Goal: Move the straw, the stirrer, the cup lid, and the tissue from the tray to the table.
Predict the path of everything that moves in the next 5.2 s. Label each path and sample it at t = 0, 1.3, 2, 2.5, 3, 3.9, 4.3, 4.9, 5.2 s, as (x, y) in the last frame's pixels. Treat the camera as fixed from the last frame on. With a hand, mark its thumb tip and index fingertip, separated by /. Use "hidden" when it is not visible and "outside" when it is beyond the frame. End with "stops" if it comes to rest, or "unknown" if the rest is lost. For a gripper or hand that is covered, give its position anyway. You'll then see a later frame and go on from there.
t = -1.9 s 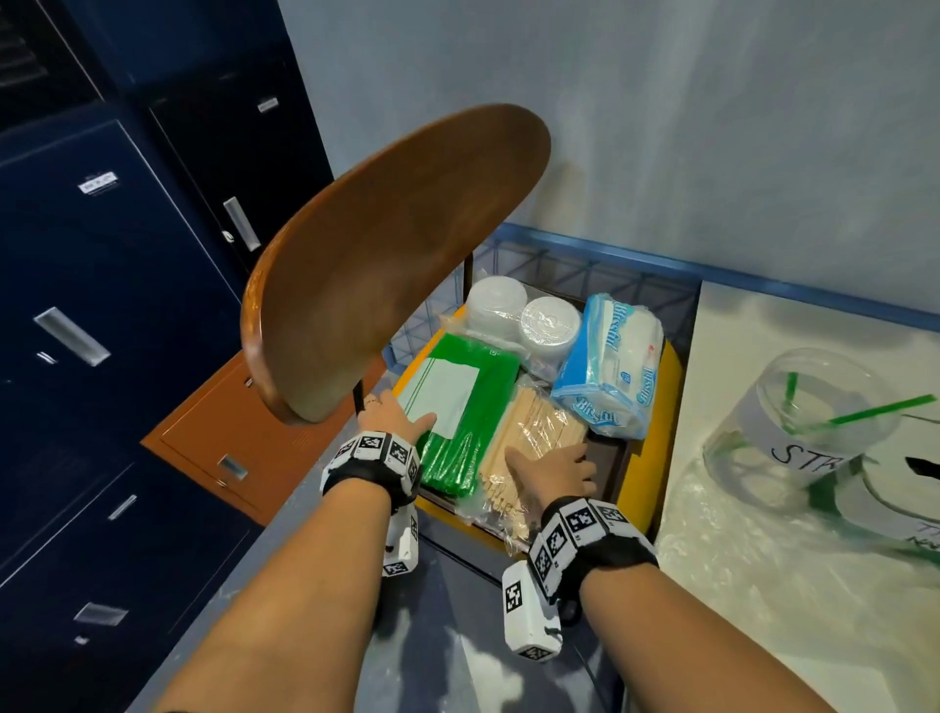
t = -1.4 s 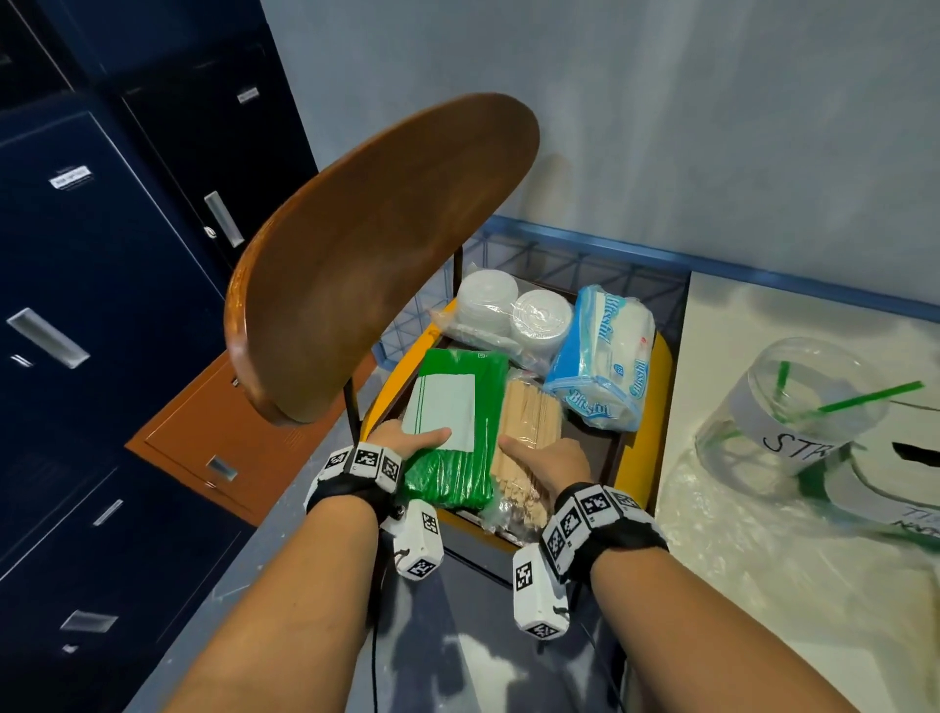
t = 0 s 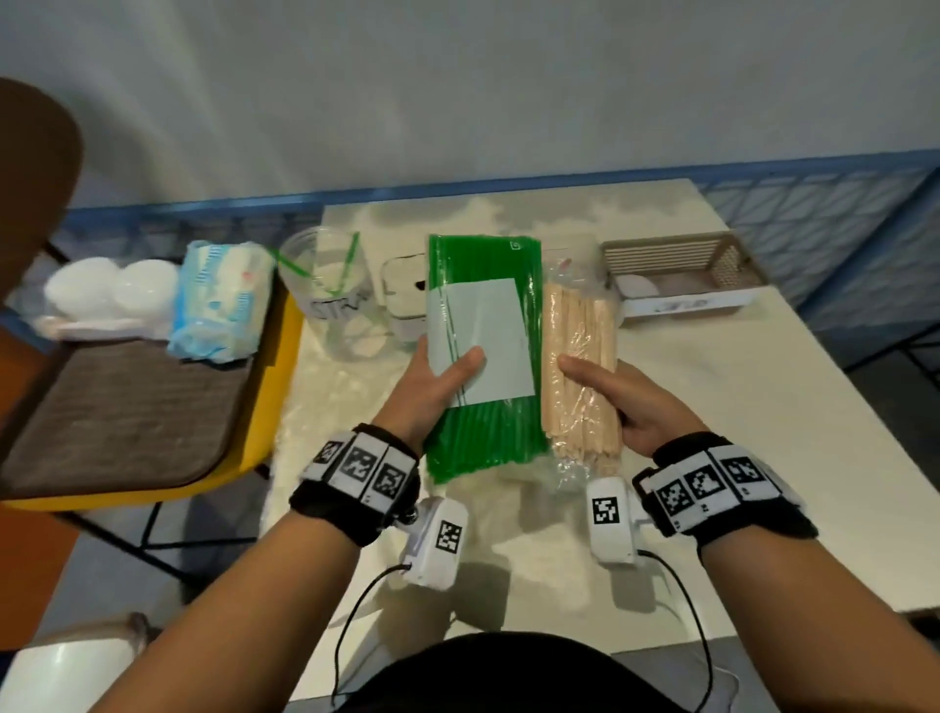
zip bag of green straws: (485, 354) (594, 408) (636, 361) stops
bag of wooden stirrers: (580, 375) (711, 383) (725, 388) stops
bag of white cup lids: (113, 294) (113, 294) (113, 294) (113, 294) (116, 292) (84, 326) (51, 386) (374, 390) (525, 378)
blue and white tissue pack: (222, 300) (222, 300) (222, 300) (201, 297) (236, 303) (210, 329) (189, 363) (485, 391) (639, 414)
left hand: (488, 349)/(462, 327) (599, 396)/(577, 372) (384, 292)/(351, 270) (75, 310)/(57, 330) (99, 276)/(85, 333) (80, 314)/(94, 351) (35, 385)/(42, 385) (398, 403)/(365, 359) (552, 391)/(497, 350)
right hand: (552, 358)/(549, 355) (718, 378)/(748, 375) (465, 286)/(469, 251) (144, 295)/(196, 274) (186, 310)/(247, 275) (179, 349)/(223, 332) (172, 390)/(209, 341) (483, 449)/(497, 363) (635, 401)/(624, 368)

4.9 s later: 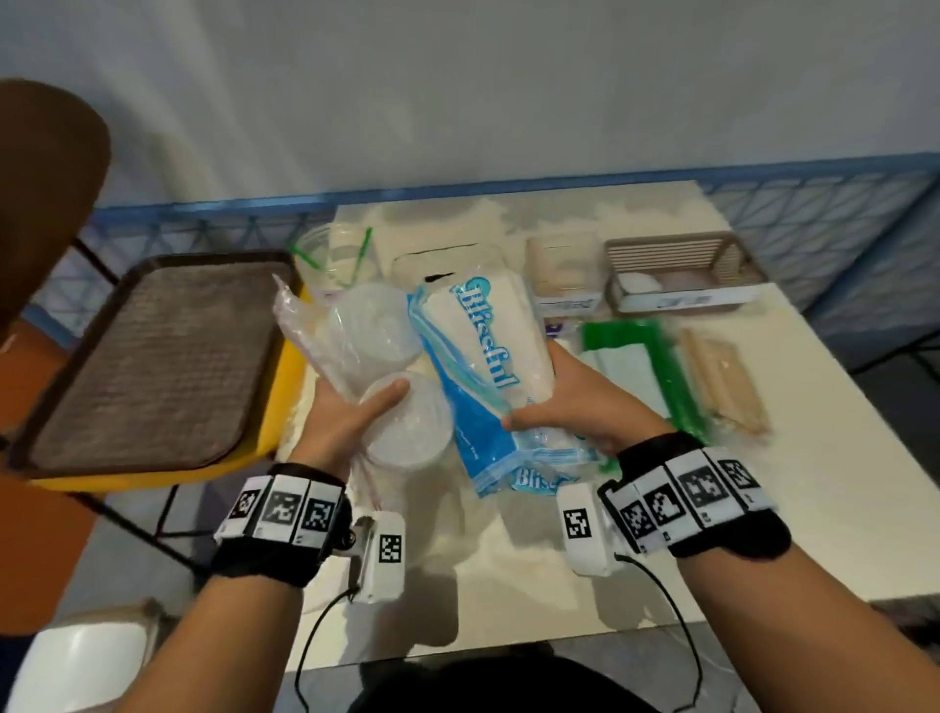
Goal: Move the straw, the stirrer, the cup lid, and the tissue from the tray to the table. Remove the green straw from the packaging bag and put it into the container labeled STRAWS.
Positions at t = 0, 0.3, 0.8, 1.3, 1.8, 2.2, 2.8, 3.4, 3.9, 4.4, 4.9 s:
zip bag of green straws: (640, 373) (640, 373) (640, 373) (640, 373) (640, 373) (640, 373) (640, 373) (640, 373) (575, 389) (573, 390) (573, 330)
bag of white cup lids: (385, 375) (532, 364) (716, 352) (777, 344) (830, 374) outside (881, 505) (871, 492) (856, 487) stops
blue and white tissue pack: (491, 375) (632, 396) (838, 378) (794, 376) (800, 383) (807, 369) stops
left hand: (408, 385)/(377, 346) (554, 375)/(502, 340) (727, 361)/(658, 322) (762, 359)/(708, 321) (781, 399)/(758, 343) (833, 486)/(830, 441) (788, 496)/(789, 453) (792, 534)/(775, 461) (631, 396)/(577, 363) (638, 376)/(576, 381) (636, 313)/(598, 299)
right hand: (488, 427)/(502, 350) (632, 381)/(623, 354) (843, 367)/(837, 345) (788, 357)/(789, 347) (795, 364)/(842, 356) (900, 438)/(906, 340) (838, 493)/(835, 473) (807, 469)/(813, 455) (756, 388)/(761, 370) (698, 401)/(707, 365) (703, 368)/(706, 355)

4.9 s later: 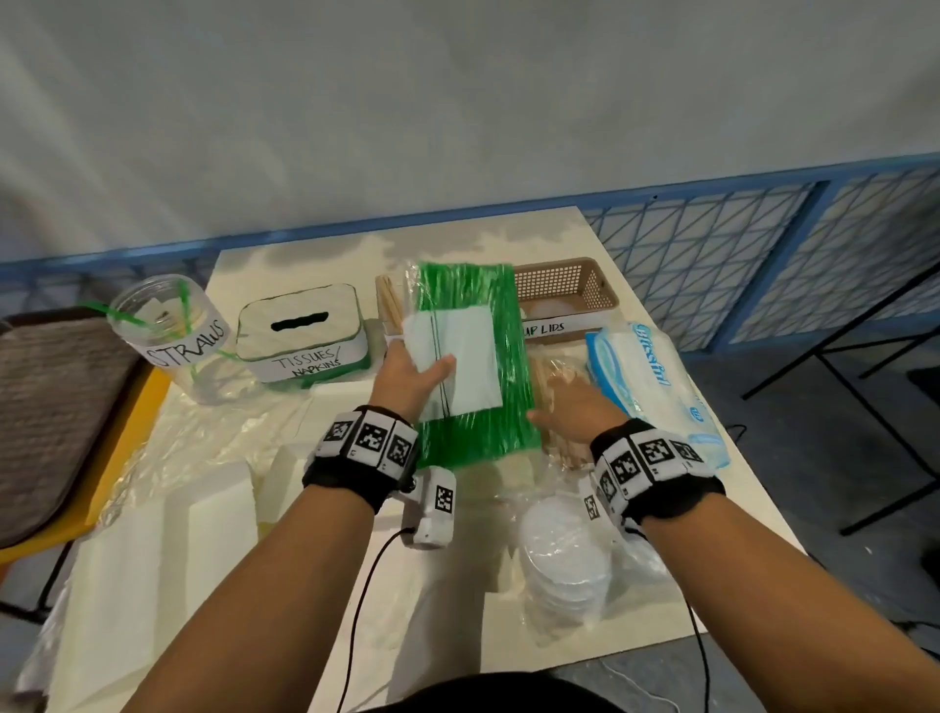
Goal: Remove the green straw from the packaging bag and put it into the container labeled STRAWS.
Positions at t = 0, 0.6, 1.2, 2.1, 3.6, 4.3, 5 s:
zip bag of green straws: (467, 362) (271, 353) (197, 396) (201, 415) (91, 425) (146, 416) (14, 413)
left hand: (451, 354)/(425, 340) (268, 324)/(276, 331) (182, 347)/(232, 355) (193, 424)/(194, 403) (151, 294)/(129, 309) (192, 300)/(186, 292) (71, 401)/(105, 390)
right hand: (527, 405)/(543, 389) (317, 326)/(331, 322) (253, 362)/(338, 352) (341, 379)/(356, 375) (164, 286)/(147, 296) (233, 363)/(283, 357) (156, 359)/(191, 280)

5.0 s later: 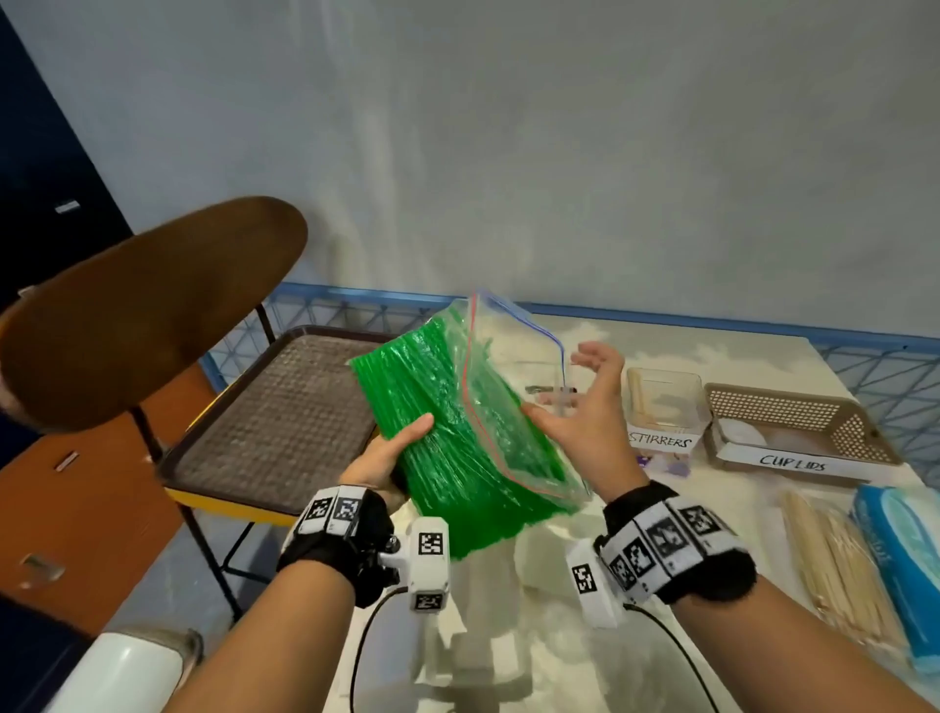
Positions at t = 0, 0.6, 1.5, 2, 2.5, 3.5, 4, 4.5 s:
zip bag of green straws: (463, 431) (413, 434) (404, 454) (386, 440) (385, 441) (376, 442) (383, 436) (377, 433)
left hand: (436, 422)/(443, 416) (399, 429)/(394, 416) (387, 446)/(384, 428) (368, 437)/(347, 402) (364, 413)/(351, 378) (330, 394)/(331, 380) (352, 405)/(357, 375) (331, 353)/(346, 360)
right hand: (524, 409)/(569, 352) (480, 406)/(450, 377) (397, 442)/(428, 382) (376, 430)/(406, 385) (368, 432)/(381, 363) (365, 415)/(398, 365) (359, 419)/(382, 383) (362, 403)/(400, 363)

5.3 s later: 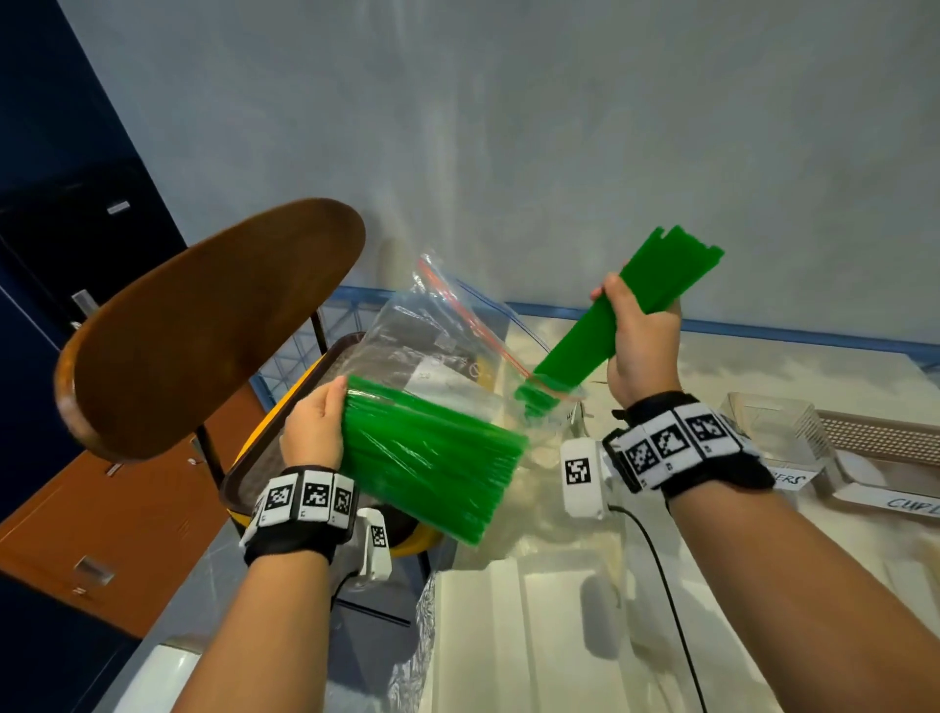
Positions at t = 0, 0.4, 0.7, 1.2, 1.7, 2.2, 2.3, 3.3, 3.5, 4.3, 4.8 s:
zip bag of green straws: (436, 415) (387, 367) (390, 360) (416, 415) (413, 425) (421, 459) (428, 457) (520, 473) (511, 459) (505, 476) (510, 472)
bunch of green straws: (620, 319) (630, 260) (561, 304) (534, 353) (555, 362) stops
left hand: (341, 376)/(353, 385) (279, 358)/(295, 377) (286, 347)/(307, 380) (336, 352)/(348, 361) (338, 348)/(352, 356) (346, 352)/(365, 367) (360, 360)/(375, 375) (487, 356)/(455, 326) (486, 394)/(465, 380) (480, 416)/(475, 398) (480, 396)/(473, 387)
right hand: (602, 279)/(621, 271) (625, 232)/(650, 224) (545, 289)/(562, 278) (521, 337)/(543, 319) (532, 304)/(546, 285) (484, 416)/(469, 422) (496, 424)/(476, 426) (499, 456)/(517, 392) (513, 436)/(541, 388) (481, 456)/(504, 403) (481, 473)/(497, 437)

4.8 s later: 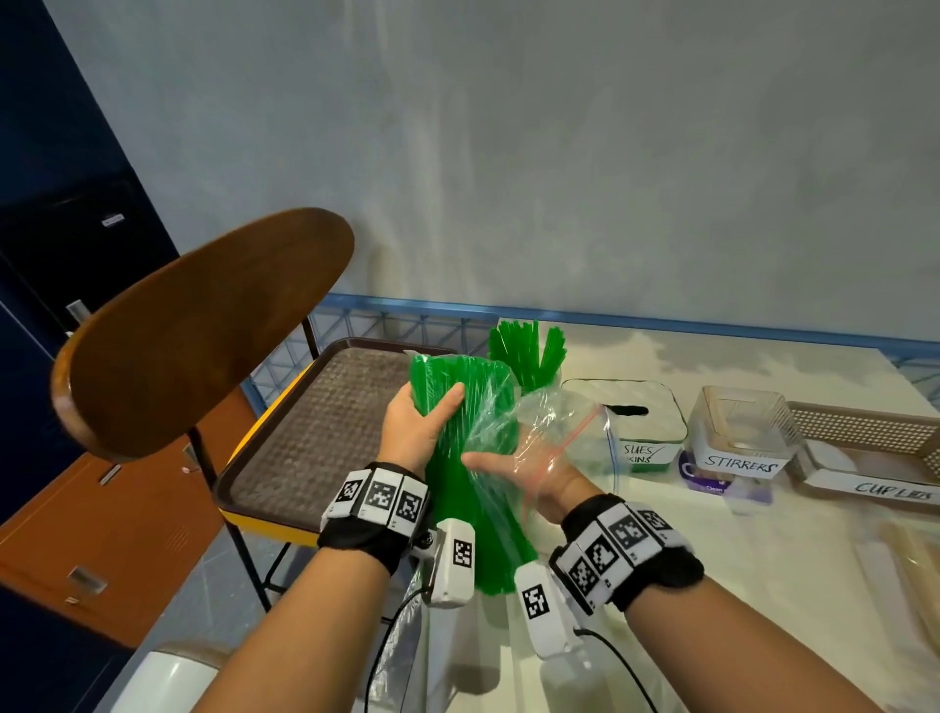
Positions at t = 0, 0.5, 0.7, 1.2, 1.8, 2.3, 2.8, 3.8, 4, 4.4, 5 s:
zip bag of green straws: (488, 459) (491, 436) (493, 419) (465, 417) (447, 410) (367, 366) (365, 358) (370, 376) (369, 376) (395, 368) (380, 380)
bunch of green straws: hidden hidden hidden (496, 426) (495, 417) (582, 315) (547, 278) (521, 333) (521, 333) (515, 334) (503, 342)
left hand: (459, 387)/(453, 380) (467, 397)/(460, 381) (470, 412)/(456, 397) (431, 403)/(411, 384) (432, 417)/(423, 409) (362, 376)/(357, 392) (354, 367)/(355, 381) (362, 376)/(360, 389) (362, 375)/(360, 385) (394, 371)/(395, 377) (386, 382)/(388, 386)
right hand: (460, 459)/(475, 426) (475, 436)/(500, 406) (468, 411)/(491, 399) (467, 461)/(465, 457) (465, 457)/(489, 416) (529, 341)/(540, 330) (506, 300)/(520, 294) (504, 332)/(515, 325) (507, 335)/(520, 325) (505, 333)/(524, 312) (448, 322)/(499, 253)

